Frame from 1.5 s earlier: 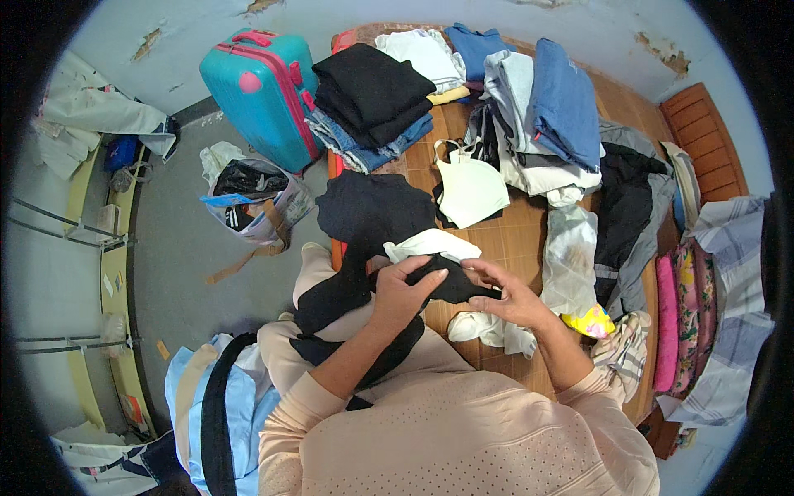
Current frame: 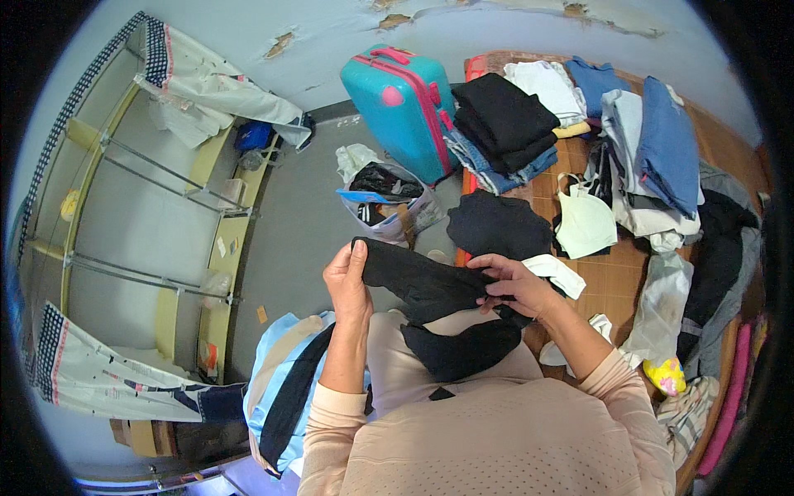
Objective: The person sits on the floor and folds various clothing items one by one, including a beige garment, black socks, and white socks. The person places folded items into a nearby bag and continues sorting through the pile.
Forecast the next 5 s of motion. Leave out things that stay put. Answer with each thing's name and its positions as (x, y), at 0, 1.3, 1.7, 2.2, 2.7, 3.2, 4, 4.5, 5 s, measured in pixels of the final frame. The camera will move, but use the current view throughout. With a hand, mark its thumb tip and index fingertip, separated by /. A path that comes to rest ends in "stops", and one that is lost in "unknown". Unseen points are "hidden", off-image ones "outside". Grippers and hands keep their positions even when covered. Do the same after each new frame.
black sock: (424, 280) (422, 290) (444, 315) (438, 342) (444, 351) (464, 342) (436, 345) (432, 343) (426, 339)
long white sock with small logo: (555, 272) (555, 272) (555, 272) (555, 272) (555, 272) (555, 272) (555, 272) (552, 291) (579, 281)
left hand: (360, 244)/(368, 243) (337, 295)/(345, 295) (369, 328)/(377, 323) (364, 361)/(371, 358) (367, 354)/(373, 356) (463, 345)/(467, 323) (485, 351)/(491, 330) (485, 351)/(491, 330) (480, 350)/(485, 330)
right hand: (485, 284)/(471, 267) (489, 272)/(487, 260) (520, 291)/(514, 286) (523, 330)/(509, 319) (516, 337)/(516, 334) (562, 264)/(571, 239) (552, 265)/(567, 231) (571, 324)/(565, 312) (562, 389)/(588, 360)

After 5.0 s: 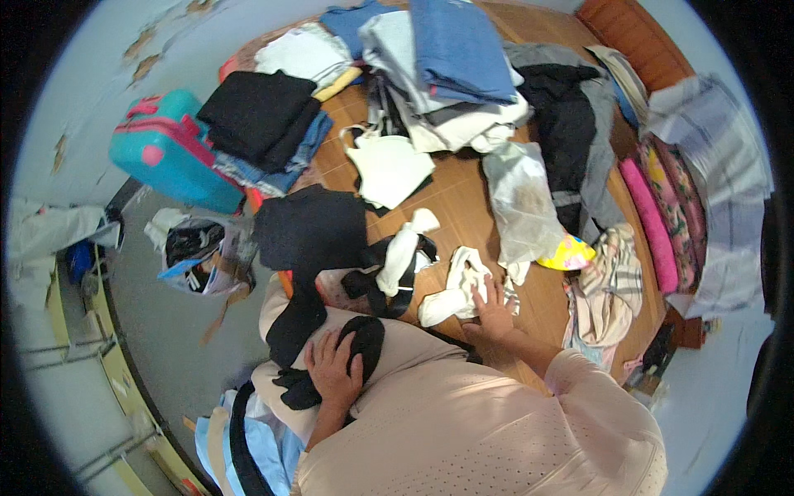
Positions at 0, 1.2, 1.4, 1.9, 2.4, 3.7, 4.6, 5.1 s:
long white sock with small logo: (403, 249) (403, 249) (403, 249) (403, 249) (403, 249) (403, 249) (394, 259) (342, 315)
plain white sock: (447, 300) (450, 316) (445, 289) (424, 268) (468, 252) (366, 374) (349, 359) (349, 359)
left hand: (358, 355)/(349, 335) (423, 331)/(416, 277) (417, 325)/(409, 297) (359, 306)/(369, 304) (354, 316)/(360, 313) (312, 376)/(321, 357) (307, 365)/(295, 344) (351, 302)/(355, 290)
right hand: (468, 327)/(475, 288) (465, 292)/(445, 293) (484, 270)/(462, 264) (476, 248)/(466, 242) (473, 231)/(463, 213) (404, 346)/(405, 344) (409, 277)/(402, 267) (399, 274)/(393, 260)

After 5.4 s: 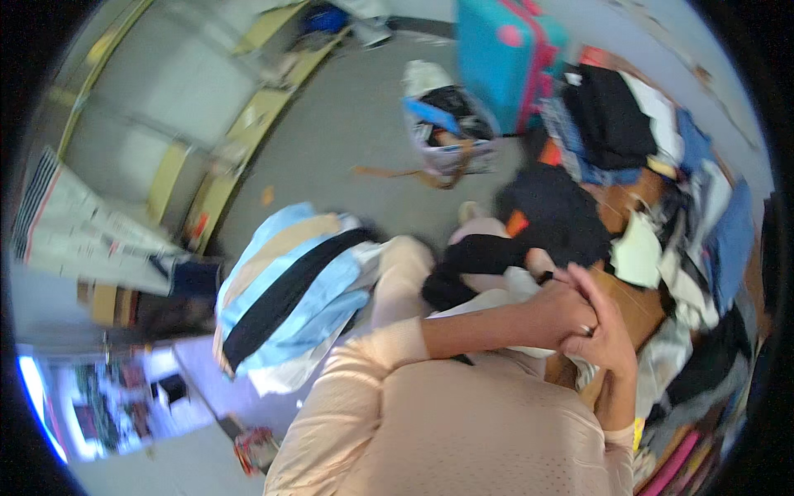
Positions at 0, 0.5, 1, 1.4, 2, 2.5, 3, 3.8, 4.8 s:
long white sock with small logo: (570, 294) (529, 280) (587, 233) (533, 227) (548, 239) (559, 230) (552, 227) (550, 265) (563, 276)
left hand: (580, 337)/(593, 329) (483, 255)/(486, 245) (538, 234)/(547, 225) (507, 201)/(502, 198) (498, 229)/(500, 222) (463, 199)/(470, 188) (454, 177)/(452, 154) (523, 229)/(536, 177) (550, 257)/(551, 252)
right hand: (562, 346)/(570, 269) (596, 308)/(593, 309) (520, 267)/(535, 189) (575, 263)/(567, 255) (610, 248)/(622, 244) (649, 246)/(644, 237) (644, 266)/(647, 266) (584, 274)/(576, 268) (560, 269)/(556, 265)

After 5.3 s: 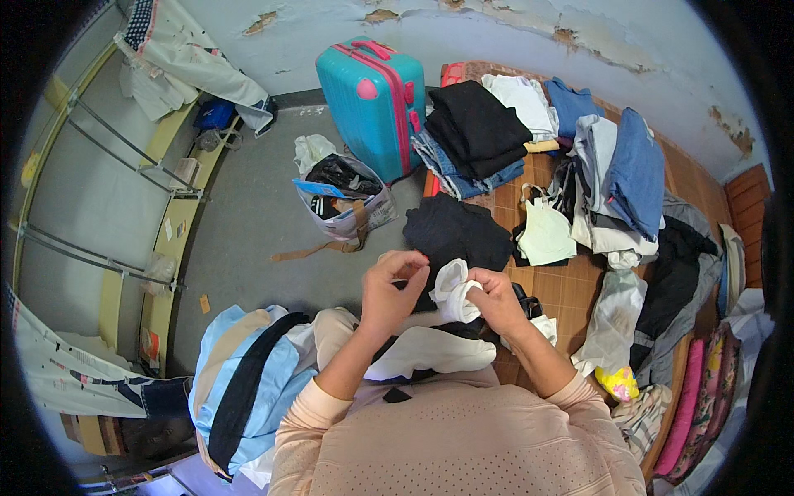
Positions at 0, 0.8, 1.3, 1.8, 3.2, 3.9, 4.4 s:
long white sock with small logo: (455, 293) (445, 250) (430, 245) (429, 247) (434, 270) (415, 257) (419, 259)
left hand: (427, 272)/(426, 264) (367, 246)/(360, 220) (344, 256)/(334, 224) (333, 263)/(327, 236) (334, 281)/(330, 248) (314, 270)/(302, 242) (315, 274)/(302, 246)
right hand: (463, 289)/(455, 290) (538, 280)/(529, 269) (540, 254)/(536, 244) (529, 254)/(531, 230) (539, 269)/(540, 237) (520, 264)/(521, 228) (529, 272)/(539, 227)

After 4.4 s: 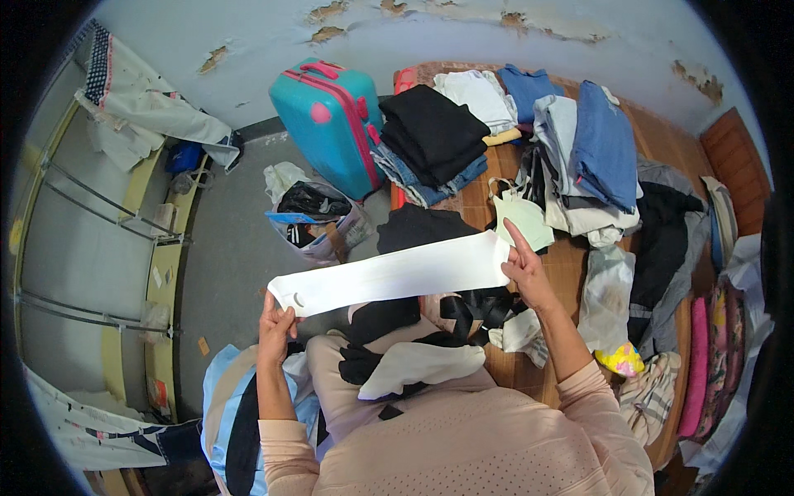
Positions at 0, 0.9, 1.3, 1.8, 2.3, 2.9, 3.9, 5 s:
long white sock with small logo: (391, 275) (473, 273) stops
white sock with gray stripes: hidden (535, 332) (530, 351) (545, 347) (560, 348) (566, 365) stops
crumpled white sock with gray stripes: (520, 335) (520, 335) (520, 335) (520, 335) (520, 335) (513, 364) stops
translucent plastic bag: (607, 298) (607, 298) (607, 298) (607, 298) (607, 298) (607, 298) (585, 288) (614, 299)
left hand: (293, 307)/(277, 281) (388, 297)/(389, 276) (391, 306)/(395, 287) (389, 305)/(392, 286) (390, 305)/(393, 287) (388, 305)/(390, 287) (391, 306)/(392, 288) (398, 314)/(405, 298)
right hand: (503, 270)/(506, 222) (546, 316)/(551, 308) (544, 340)/(550, 330) (555, 354)/(555, 347) (567, 352)/(558, 347) (517, 362)/(512, 353) (550, 315)/(554, 313) (612, 303)/(616, 300)

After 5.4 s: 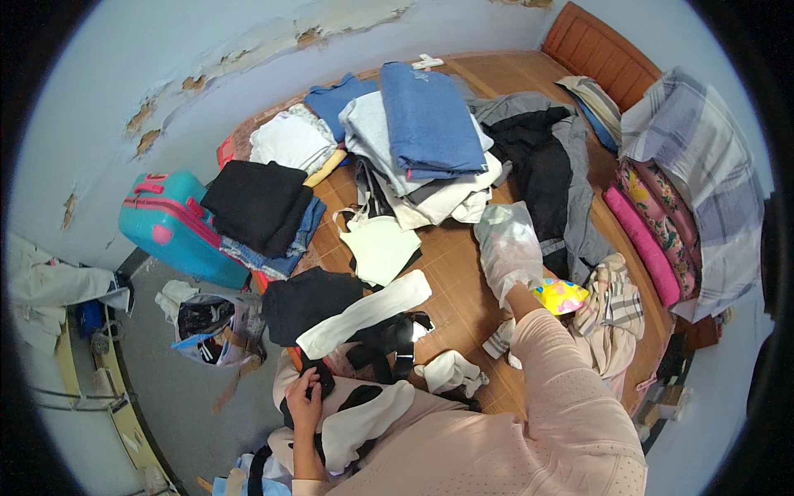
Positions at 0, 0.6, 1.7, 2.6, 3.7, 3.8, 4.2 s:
right hand: (499, 244)/(500, 238) (508, 236)/(512, 231) (517, 417)/(542, 429) (629, 332)/(628, 339) (484, 276)/(499, 236) (479, 274)/(487, 239) (417, 284)/(412, 259)

